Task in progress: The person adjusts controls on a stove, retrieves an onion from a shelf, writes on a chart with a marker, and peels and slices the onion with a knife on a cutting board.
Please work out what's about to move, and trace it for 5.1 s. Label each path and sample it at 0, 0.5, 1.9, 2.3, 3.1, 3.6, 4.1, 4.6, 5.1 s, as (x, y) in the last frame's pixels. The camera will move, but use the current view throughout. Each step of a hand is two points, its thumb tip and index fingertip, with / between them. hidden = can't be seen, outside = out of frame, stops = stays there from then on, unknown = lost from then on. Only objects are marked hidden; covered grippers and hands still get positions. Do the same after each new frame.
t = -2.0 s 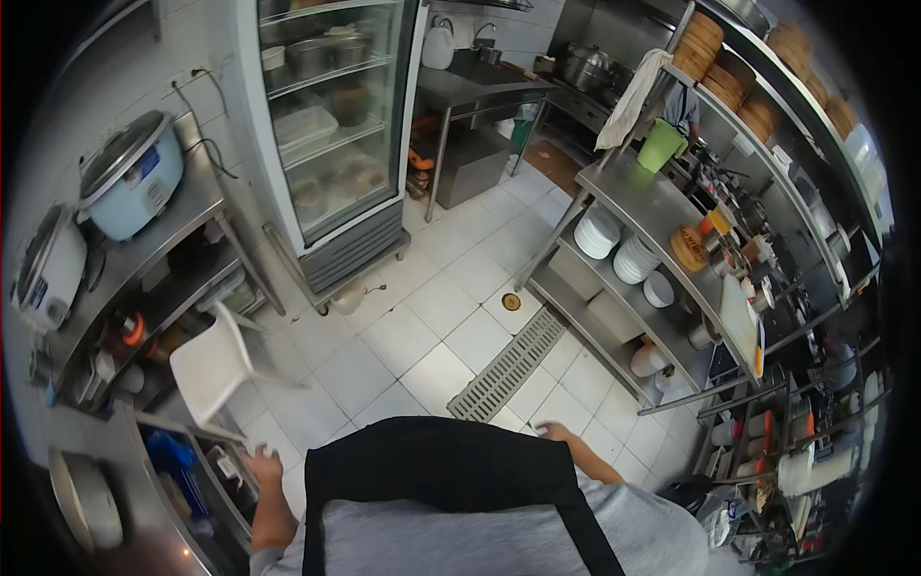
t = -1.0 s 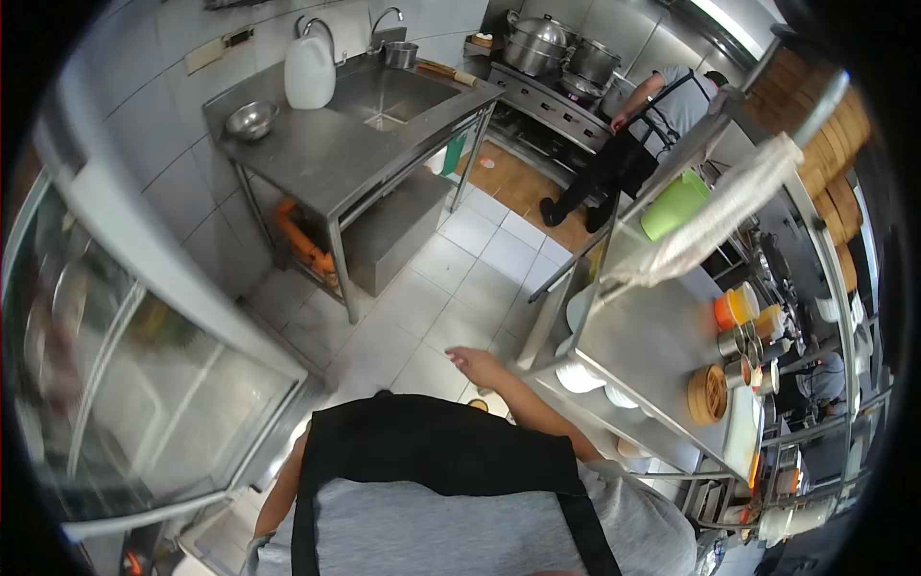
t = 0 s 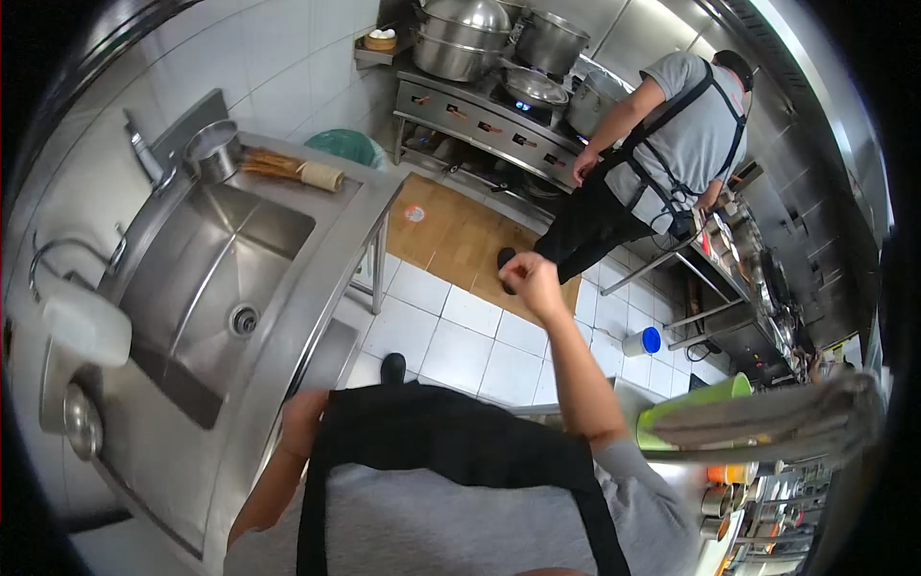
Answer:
round steel pan lid: (534, 84) (534, 84) (530, 81) (533, 76) (544, 56) (530, 81) stops
left hand: (329, 405)/(326, 396) (419, 129)/(419, 120) (401, 110)/(391, 106) (383, 139)/(371, 141) (408, 117)/(401, 119) (389, 150)/(376, 151) (433, 117)/(425, 109) (431, 182)/(428, 181) (450, 216)/(440, 217)
right hand: (508, 275)/(510, 271) (607, 116)/(607, 110) (540, 73)/(540, 74) (543, 66)/(543, 65) (557, 49)/(556, 48) (540, 71)/(541, 69) (541, 71)/(538, 65) (497, 106)/(496, 111) (503, 132)/(502, 134)

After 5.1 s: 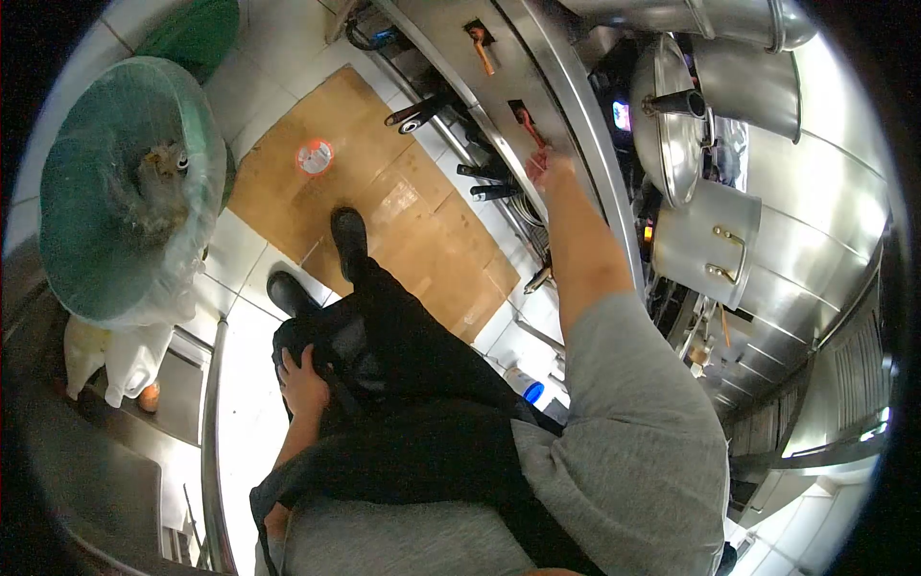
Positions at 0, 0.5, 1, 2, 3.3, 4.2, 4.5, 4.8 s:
right hand: (545, 147)/(538, 150) (545, 147)/(540, 147) (544, 145)/(537, 147) (519, 187)/(519, 190) (545, 144)/(541, 147) (544, 145)/(540, 146) (544, 144)/(540, 146) (510, 169)/(508, 178)

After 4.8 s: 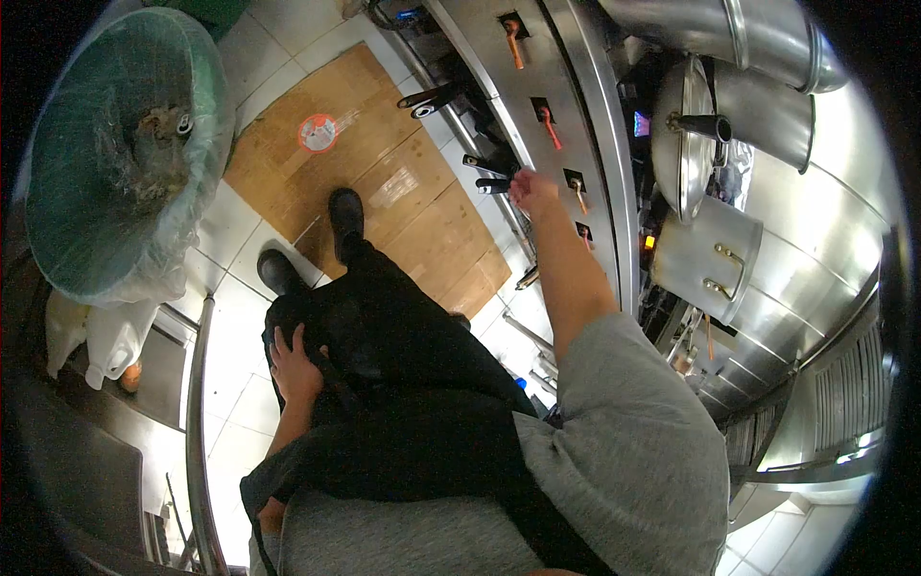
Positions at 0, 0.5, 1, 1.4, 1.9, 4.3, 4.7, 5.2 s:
left hand: (322, 350)/(297, 324) (321, 349)/(297, 324) (320, 351)/(299, 325) (281, 393)/(255, 361) (215, 434)/(180, 406) unknown
right hand: (523, 165)/(520, 174) (532, 177)/(524, 182) (496, 208)/(497, 209) (479, 340)/(482, 336) (564, 312)/(567, 307) unknown

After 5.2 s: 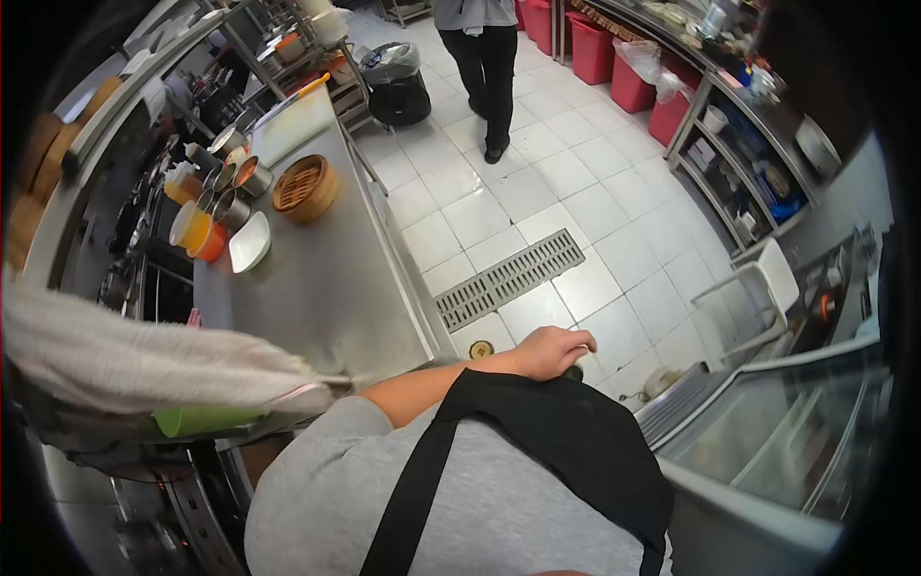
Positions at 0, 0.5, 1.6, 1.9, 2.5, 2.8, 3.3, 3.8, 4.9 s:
left hand: (578, 349)/(590, 343) (497, 343)/(492, 346) (515, 132)/(509, 142) (472, 86)/(464, 94) (444, 46)/(439, 53) (432, 55)/(426, 63) (384, 33)/(382, 38) (376, 50)/(371, 55) (352, 18)/(352, 20)
right hand: (607, 472)/(610, 472) (673, 226)/(673, 223) (570, 39)/(568, 41) (552, 39)/(548, 41) (495, 14)/(495, 17) (440, 4)/(438, 5) (420, 18)/(420, 22) (406, 26)/(406, 30) (406, 23)/(406, 26)

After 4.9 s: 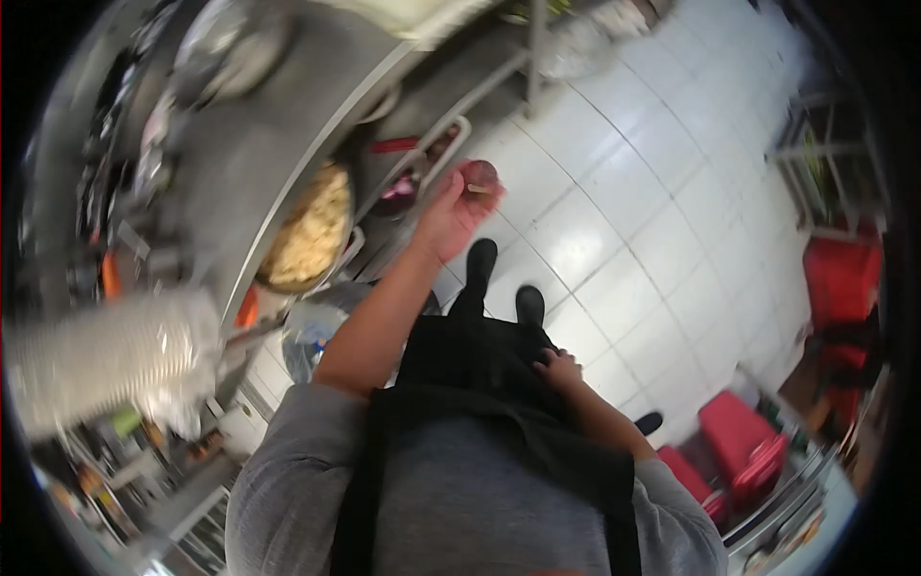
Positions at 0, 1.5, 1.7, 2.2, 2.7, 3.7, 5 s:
small red onion: (479, 179) (256, 547) (262, 553) (268, 556) (342, 547) (365, 575) hidden
left hand: (459, 180)/(473, 168) (254, 550)/(252, 542) (257, 553)/(257, 548) (266, 556)/(267, 554) (338, 544)/(343, 546) (361, 575)/(372, 575) (353, 571)/(351, 568)
right hand: (537, 368)/(547, 351) (247, 543)/(247, 541) (256, 551)/(254, 550) (258, 552)/(259, 552) (272, 569)/(272, 569) outside outside

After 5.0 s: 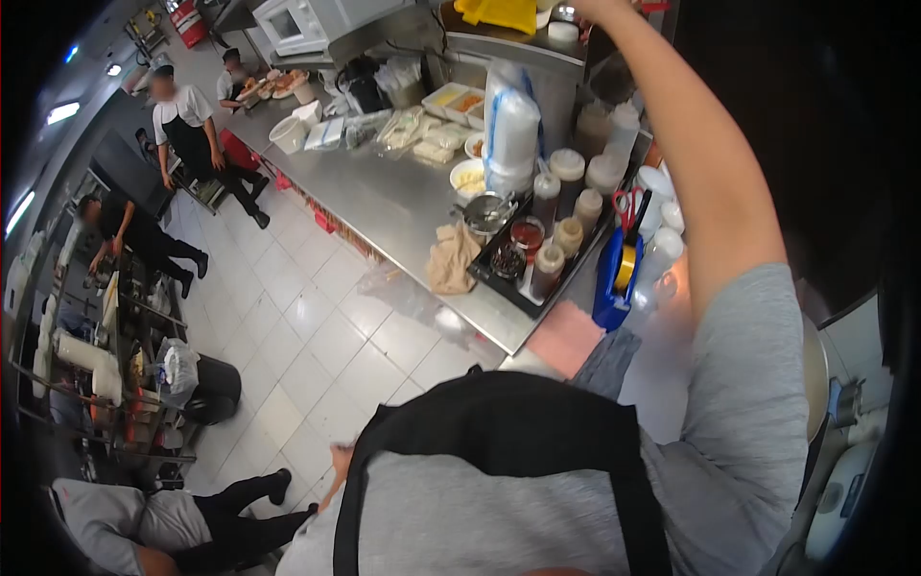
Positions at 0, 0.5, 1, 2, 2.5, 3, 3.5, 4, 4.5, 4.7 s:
small red onion: hidden (427, 243) (459, 251) (386, 417) hidden hidden hidden hidden hidden hidden
white marker pen: hidden hidden hidden hidden hidden hidden (754, 134) (792, 191) outside outside
white marker cap: hidden hidden hidden hidden hidden hidden hidden (747, 187) outside outside
left hand: (360, 440)/(344, 439) (435, 246)/(426, 229) (452, 267)/(438, 235) (392, 424)/(395, 418) (582, 42)/(587, 31) (583, 74)/(590, 48) (750, 176)/(765, 163) (767, 205)/(740, 191) outside outside
right hand: outside (689, 270)/(690, 246) (717, 313)/(725, 299) (674, 213)/(675, 211) (666, 311)/(663, 311) (668, 309)/(665, 307) (741, 169)/(759, 129) (822, 172)/(816, 152) unknown

